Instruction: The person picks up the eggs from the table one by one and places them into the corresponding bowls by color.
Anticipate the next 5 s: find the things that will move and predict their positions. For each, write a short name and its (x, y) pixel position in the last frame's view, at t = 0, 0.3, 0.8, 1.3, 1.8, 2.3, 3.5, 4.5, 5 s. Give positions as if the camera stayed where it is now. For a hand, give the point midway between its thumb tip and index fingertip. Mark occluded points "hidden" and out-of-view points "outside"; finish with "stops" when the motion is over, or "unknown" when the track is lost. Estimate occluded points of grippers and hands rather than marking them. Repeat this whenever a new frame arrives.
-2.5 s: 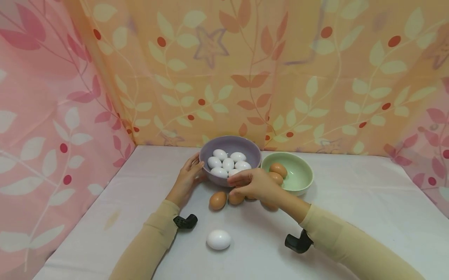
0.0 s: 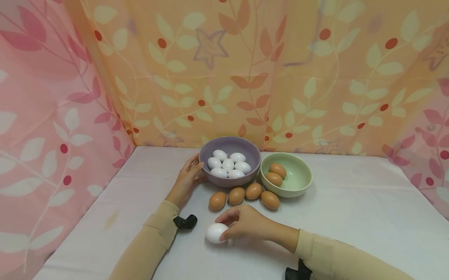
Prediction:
white egg: (217, 233) (219, 205) (219, 177) (216, 161) (214, 161) (213, 164) (215, 170) stops
right hand: (217, 233) (219, 205) (219, 175) (216, 159) (213, 160) (213, 163) (234, 163) (271, 195) (278, 203)

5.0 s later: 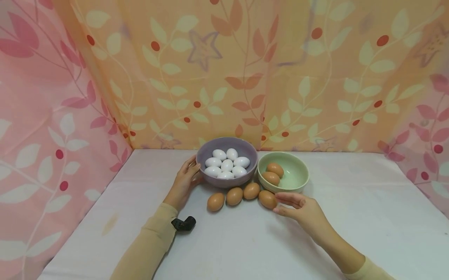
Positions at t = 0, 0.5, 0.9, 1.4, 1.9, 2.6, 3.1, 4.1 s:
brown egg: (267, 199) (267, 199) (267, 199) (266, 200) (262, 201) (262, 202) (272, 181) (280, 163)
right hand: (275, 202) (278, 205) (275, 204) (269, 204) (263, 202) (263, 201) (274, 180) (282, 162)

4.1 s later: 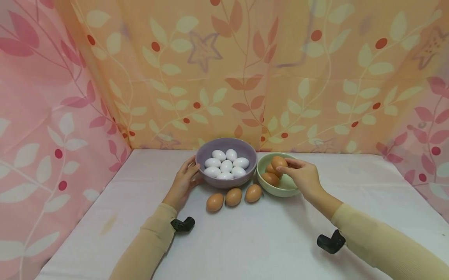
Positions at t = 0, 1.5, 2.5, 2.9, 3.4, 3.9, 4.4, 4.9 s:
brown egg: (279, 164) (273, 169) (271, 176) stops
right hand: (281, 163) (273, 169) (271, 174) (273, 169) (268, 179) (262, 192) (261, 198) (259, 200)

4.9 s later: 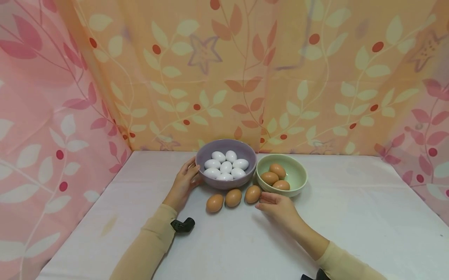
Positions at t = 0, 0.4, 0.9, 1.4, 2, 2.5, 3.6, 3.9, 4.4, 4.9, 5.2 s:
brown egg: (253, 194) (250, 193) (248, 192) (248, 192) (248, 193) (247, 193) (247, 195) (249, 198) (253, 199) (261, 190) (264, 184)
right hand: (258, 201) (254, 199) (251, 196) (250, 195) (249, 195) (249, 194) (248, 194) (249, 197) (253, 199) (261, 189) (263, 183)

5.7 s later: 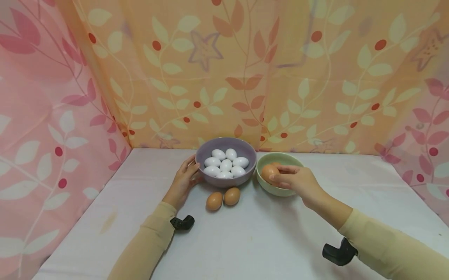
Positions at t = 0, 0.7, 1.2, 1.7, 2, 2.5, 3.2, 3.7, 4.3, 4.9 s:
brown egg: (270, 174) (274, 165) (272, 163) (269, 164) (268, 165) (269, 168) (269, 170) stops
right hand: (271, 171) (274, 165) (271, 161) (269, 162) (268, 163) (268, 167) (269, 169) (268, 170) (268, 170) (260, 171)

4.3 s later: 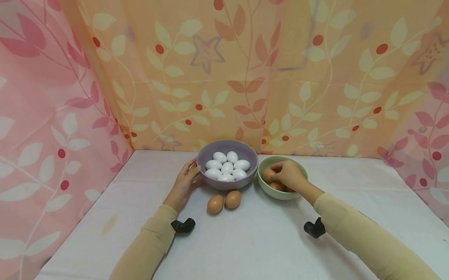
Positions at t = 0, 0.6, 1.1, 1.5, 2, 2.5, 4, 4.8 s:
brown egg: (233, 200) (233, 200) (233, 200) (233, 200) (233, 200) (233, 200) (233, 201) (243, 195)
right hand: (270, 173) (261, 173) (248, 190) (242, 199) (239, 199) (236, 198) (233, 200) (243, 194)

